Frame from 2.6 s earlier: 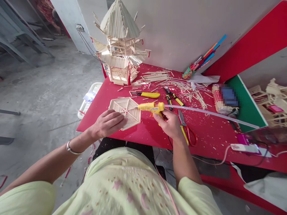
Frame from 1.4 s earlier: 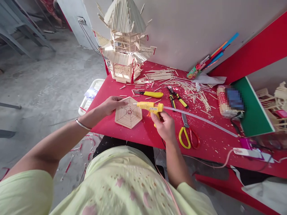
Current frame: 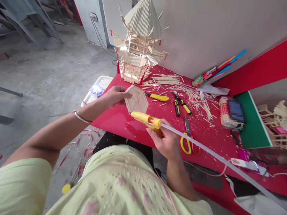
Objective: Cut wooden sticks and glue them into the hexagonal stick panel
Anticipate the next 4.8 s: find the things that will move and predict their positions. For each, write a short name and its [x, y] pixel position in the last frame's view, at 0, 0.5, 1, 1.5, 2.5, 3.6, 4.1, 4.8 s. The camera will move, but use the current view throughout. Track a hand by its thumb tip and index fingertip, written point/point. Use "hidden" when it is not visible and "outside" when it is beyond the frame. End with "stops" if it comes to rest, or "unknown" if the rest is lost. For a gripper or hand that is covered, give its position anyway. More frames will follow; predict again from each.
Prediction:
hexagonal stick panel: [136, 100] [139, 102] [149, 108] [152, 108] [141, 92] [135, 88] [137, 90] [140, 95]
yellow hot glue gun: [148, 121] [180, 113] [173, 112] [176, 112] [170, 115] [154, 114] [147, 111] [149, 105]
left hand: [134, 97]/[129, 96] [131, 99]/[131, 98] [140, 103]/[139, 107] [134, 111]/[130, 113] [135, 98]/[133, 99] [129, 101]/[129, 100] [130, 104]/[131, 103] [133, 109]/[134, 107]
right hand: [149, 129]/[148, 124] [166, 116]/[170, 117] [158, 113]/[163, 112] [162, 113]/[166, 112] [158, 118]/[159, 118] [148, 118]/[148, 117] [147, 116]/[145, 113] [146, 109]/[144, 107]

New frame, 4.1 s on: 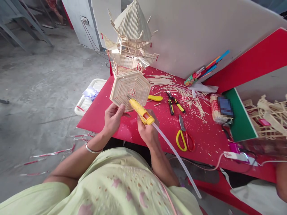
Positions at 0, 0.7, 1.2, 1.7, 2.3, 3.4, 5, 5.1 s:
hexagonal stick panel: [130, 91] [134, 96] [132, 97] [132, 98] [126, 95] [128, 97] [133, 110] [133, 110]
yellow hot glue gun: [141, 112] [142, 104] [146, 103] [153, 100] [150, 111] [146, 113] [175, 125] [175, 125]
left hand: [124, 105]/[125, 104] [127, 110]/[128, 108] [127, 112]/[126, 111] [127, 112]/[126, 112] [121, 106]/[122, 105] [125, 110]/[123, 109] [123, 97]/[120, 103] [125, 96]/[122, 102]
right hand: [141, 116]/[139, 113] [140, 109]/[138, 107] [143, 108]/[142, 106] [146, 105]/[148, 104] [147, 115]/[148, 115] [144, 116]/[143, 115] unknown

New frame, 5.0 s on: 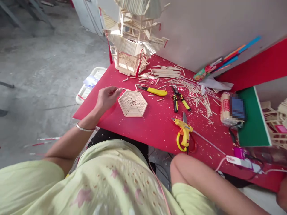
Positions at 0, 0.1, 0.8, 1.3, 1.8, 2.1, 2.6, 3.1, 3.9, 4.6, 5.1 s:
left hand: [122, 90]/[119, 96] [124, 88]/[121, 95] [127, 87]/[126, 91] [129, 91]/[129, 92] [129, 93]/[129, 94] [127, 88]/[127, 89] [129, 91]/[131, 93] [132, 99]/[133, 101] [133, 101]/[134, 103] [132, 100]/[134, 102] [134, 102]/[135, 103]

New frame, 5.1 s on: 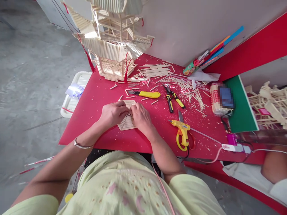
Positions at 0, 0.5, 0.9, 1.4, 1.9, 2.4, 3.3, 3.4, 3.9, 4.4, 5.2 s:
left hand: [127, 111]/[128, 111] [127, 109]/[127, 109] [128, 109]/[128, 109] [128, 110]/[128, 111] [123, 105]/[124, 106] [120, 102]/[122, 103] [124, 109]/[124, 110] [124, 109]/[125, 110] [125, 110]/[126, 110] [125, 107]/[125, 108] [144, 103]/[141, 105]
right hand: [134, 109]/[131, 111] [133, 108]/[130, 107] [131, 109]/[130, 109] [130, 108]/[130, 109] [148, 84]/[147, 86] [146, 83]/[145, 83] [132, 111]/[129, 112] [132, 111]/[129, 112] [132, 112]/[129, 113] [132, 109]/[130, 109] [154, 99]/[151, 100]

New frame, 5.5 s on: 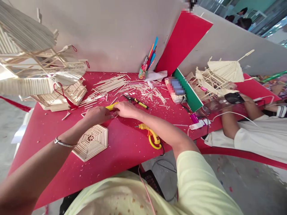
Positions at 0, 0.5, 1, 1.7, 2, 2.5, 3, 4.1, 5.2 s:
handful of short stick pieces: hidden hidden hidden [143, 96] [138, 96] [137, 97] [136, 98] [134, 98] [127, 92]
left hand: [113, 116]/[107, 117] [123, 105]/[124, 106] [125, 102]/[126, 103] [146, 93]/[149, 90] [141, 92]/[143, 89] [141, 95]/[143, 92] [139, 96]/[142, 93] [137, 96]/[140, 93] [124, 87]/[130, 87]
right hand: [117, 111]/[115, 111] [153, 94]/[151, 94] [161, 93]/[159, 93] unknown

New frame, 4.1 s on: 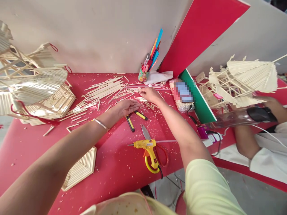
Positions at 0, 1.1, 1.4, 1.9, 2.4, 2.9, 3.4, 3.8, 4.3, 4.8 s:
handful of short stick pieces: [131, 106] [122, 99] [121, 98] [121, 98] [121, 98] [120, 98] [120, 98] [119, 98] [119, 98] [103, 117]
left hand: [134, 104]/[138, 100] [119, 93]/[126, 93] [118, 92]/[124, 93] stops
right hand: [142, 94]/[140, 94] [132, 89]/[131, 90] [135, 90]/[134, 91] [130, 92]/[129, 93] [128, 92]/[126, 93] [134, 89]/[134, 90] [134, 91]/[133, 92] [133, 89]/[132, 90] [129, 90]/[128, 91] [120, 93]/[120, 93]

